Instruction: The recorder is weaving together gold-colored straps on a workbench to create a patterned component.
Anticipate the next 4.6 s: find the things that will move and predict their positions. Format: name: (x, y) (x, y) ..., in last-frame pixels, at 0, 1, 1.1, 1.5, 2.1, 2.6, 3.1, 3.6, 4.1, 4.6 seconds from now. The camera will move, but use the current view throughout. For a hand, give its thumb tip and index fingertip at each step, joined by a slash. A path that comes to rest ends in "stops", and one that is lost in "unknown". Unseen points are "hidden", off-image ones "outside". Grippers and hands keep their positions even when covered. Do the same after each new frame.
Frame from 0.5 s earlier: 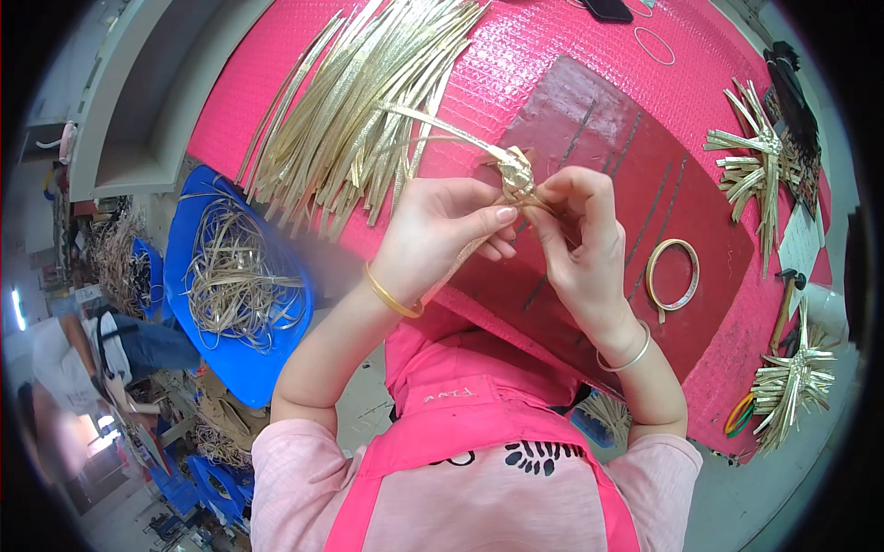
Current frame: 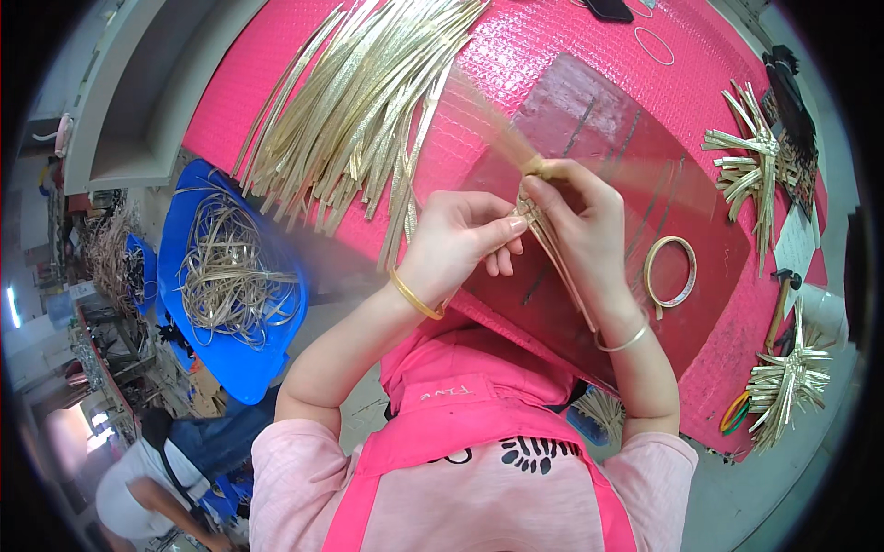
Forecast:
woven gold strap piece: (532, 196) (559, 195) (555, 197) (614, 264) (583, 197) (587, 181) (600, 197) (615, 219) (586, 199) (627, 210)
roll of yellowish tape: (670, 272) (670, 272) (671, 270) (671, 247) (698, 262) (662, 253) (646, 280) (652, 297) (651, 295) (666, 304)
left hand: (520, 219)/(523, 229) (546, 227)/(551, 226) (544, 226)/(549, 228) (590, 294)/(600, 283) (564, 232)/(571, 232) (571, 217)/(584, 204) (580, 218)/(596, 195) (574, 235)/(591, 232) (562, 240)/(566, 220) (616, 237)/(626, 230)
right hand: (534, 180)/(531, 178) (618, 229)/(614, 230) (650, 266)/(663, 273) (673, 253)/(678, 231) (636, 239)/(635, 239) (594, 218)/(597, 224) (592, 244)/(580, 227) (589, 259)/(591, 253) (582, 245)/(589, 247) (638, 263)/(637, 260)

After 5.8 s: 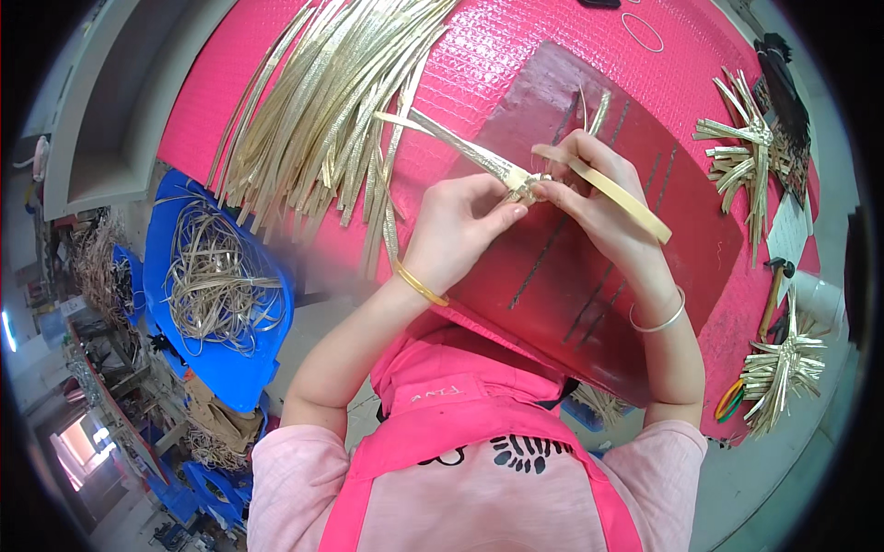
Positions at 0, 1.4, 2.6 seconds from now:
woven gold strap piece: (532, 186) (603, 242) (552, 181)
roll of yellowish tape: (619, 197) (608, 285) (633, 277)
left hand: (518, 208)/(515, 192) (550, 260)/(560, 221) (543, 233)/(552, 215)
right hand: (546, 183)/(565, 174) (578, 261)/(572, 237) (605, 228)/(603, 231)

